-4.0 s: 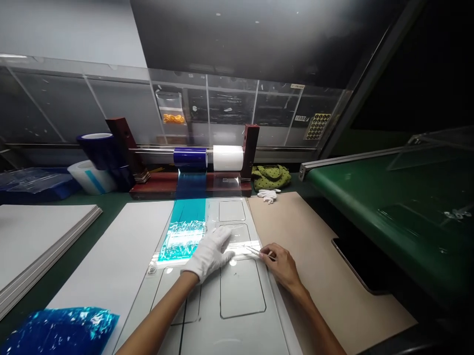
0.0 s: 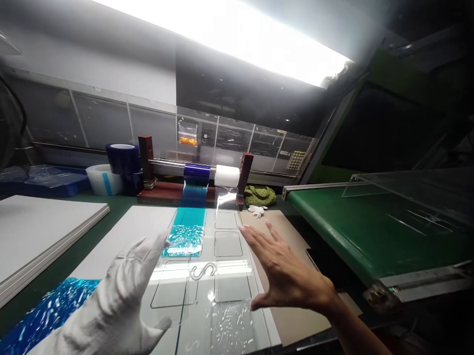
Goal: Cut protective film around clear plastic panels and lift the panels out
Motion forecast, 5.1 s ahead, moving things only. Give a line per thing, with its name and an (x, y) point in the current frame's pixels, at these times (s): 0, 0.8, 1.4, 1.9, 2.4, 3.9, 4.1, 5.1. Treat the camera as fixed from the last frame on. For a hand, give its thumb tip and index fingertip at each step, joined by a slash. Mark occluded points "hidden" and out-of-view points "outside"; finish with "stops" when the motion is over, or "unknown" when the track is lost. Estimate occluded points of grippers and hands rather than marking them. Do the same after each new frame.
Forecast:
slim craft knife: hidden hidden (281, 258) (281, 258) (289, 263) outside outside (289, 282)
clear plastic panel: (174, 269) (178, 270) (204, 260) (196, 275) (215, 298) (301, 349) (303, 349) (223, 312)
clear plastic panel: (236, 269) (244, 261) (265, 253) (256, 235) stops
clear plastic sprue: (203, 270) (213, 265) (239, 255) (242, 239) (244, 229) stops
right hand: (250, 313)/(239, 229) (250, 292)/(231, 232) (263, 275)/(269, 226) (258, 243)/(261, 219) (281, 261)/(279, 266) outside outside outside/(235, 274)

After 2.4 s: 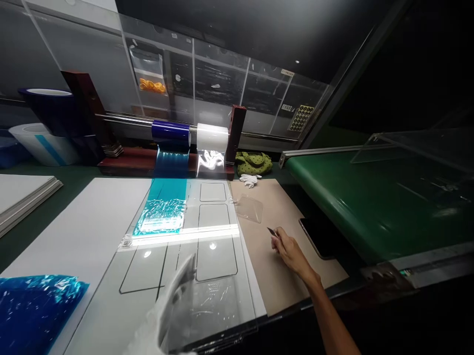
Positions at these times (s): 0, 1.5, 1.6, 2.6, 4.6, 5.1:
slim craft knife: (281, 240) outside outside (285, 263) stops
clear plastic panel: (185, 294) outside outside (189, 321) (208, 257) (209, 253)
left hand: (198, 317)/(185, 259) outside/(269, 288) outside/(270, 285) (159, 294)/(225, 281) unknown
right hand: (272, 237)/(269, 241) outside outside outside/(207, 274) (216, 267)/(205, 229) (231, 205)/(237, 192)

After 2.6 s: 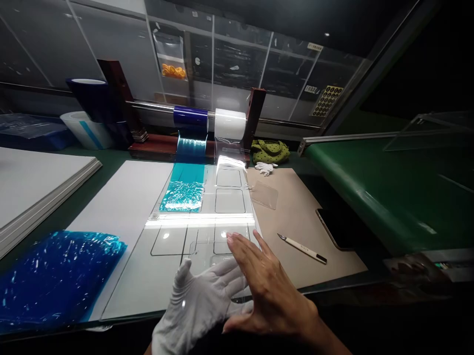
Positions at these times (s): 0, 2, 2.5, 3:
clear plastic panel: (211, 276) (224, 232) stops
clear plastic sprue: (248, 188) (248, 188) (247, 189) (264, 192)
right hand: (224, 329)/(227, 239) (231, 243)/(222, 208) (246, 189)/(253, 177) (268, 183)/(264, 187)

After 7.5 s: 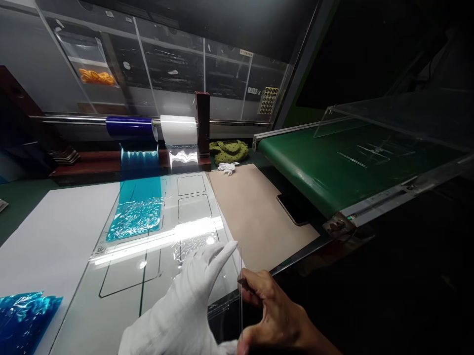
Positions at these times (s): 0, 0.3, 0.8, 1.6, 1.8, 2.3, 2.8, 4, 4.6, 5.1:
slim craft knife: (245, 284) (246, 290) (271, 233) (267, 231) stops
clear plastic panel: hidden (242, 295) (212, 258) (210, 244) (195, 234) (195, 207) stops
blue protective film strip: (138, 204) (138, 204) (138, 204) (138, 204) (138, 204) (138, 204) (138, 204) (132, 204) (120, 274) (126, 265)
right hand: outside/(242, 303) outside/(243, 309) (260, 242)/(261, 236) (204, 264)/(213, 219) (209, 235)/(210, 193) (207, 215)/(193, 180) (204, 214)/(192, 178) (187, 213)/(187, 209) outside (188, 344)/(195, 347)

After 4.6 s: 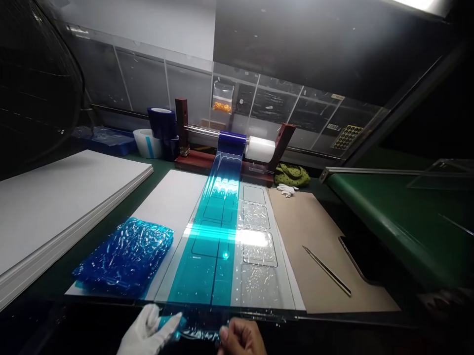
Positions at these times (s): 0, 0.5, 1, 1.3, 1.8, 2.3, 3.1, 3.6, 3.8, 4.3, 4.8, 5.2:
slim craft knife: (327, 270) (327, 270) (321, 254) (289, 262) (259, 257) (313, 265) (257, 219) (307, 232) (315, 255) (323, 275) (320, 279) (312, 278)
clear plastic panel: (261, 287) (261, 287) (261, 287) (261, 287) (261, 287) (261, 287) (261, 287) (261, 287) (261, 287) (262, 282) (224, 221) (211, 240)
blue protective film strip: (213, 242) (215, 237) (222, 227) stops
left hand: (180, 302)/(160, 304) (187, 318)/(174, 333) unknown
right hand: (221, 319)/(222, 343) (260, 323)/(259, 333) (316, 250)/(314, 252) (283, 256)/(278, 256) (254, 252)/(254, 260) (300, 257)/(301, 268) (252, 219)/(250, 222) (299, 228)/(296, 233) (306, 248)/(303, 250) (321, 269)/(315, 269) (315, 273)/(310, 272) (306, 273)/(303, 272)

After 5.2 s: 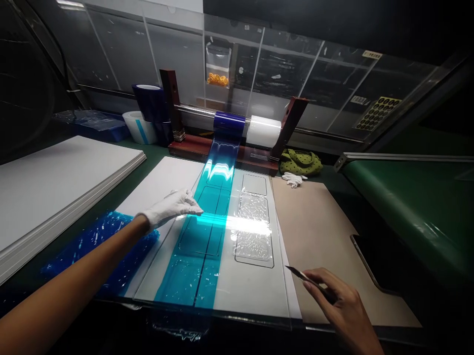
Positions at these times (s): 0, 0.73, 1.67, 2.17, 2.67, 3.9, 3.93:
slim craft knife: (313, 283) (293, 266) (300, 269) (286, 262) (271, 254) (260, 262) (263, 263)
clear plastic panel: (254, 243) (254, 243) (219, 191) (213, 197) stops
left hand: (206, 210)/(199, 217) (219, 236)/(215, 224) (224, 188)/(221, 187) (214, 175)/(210, 177) (196, 177)/(196, 172) (159, 314)/(150, 345) (160, 313)/(150, 345)
right hand: (305, 283)/(301, 280) (289, 264)/(288, 268) (295, 267)/(294, 273) unknown

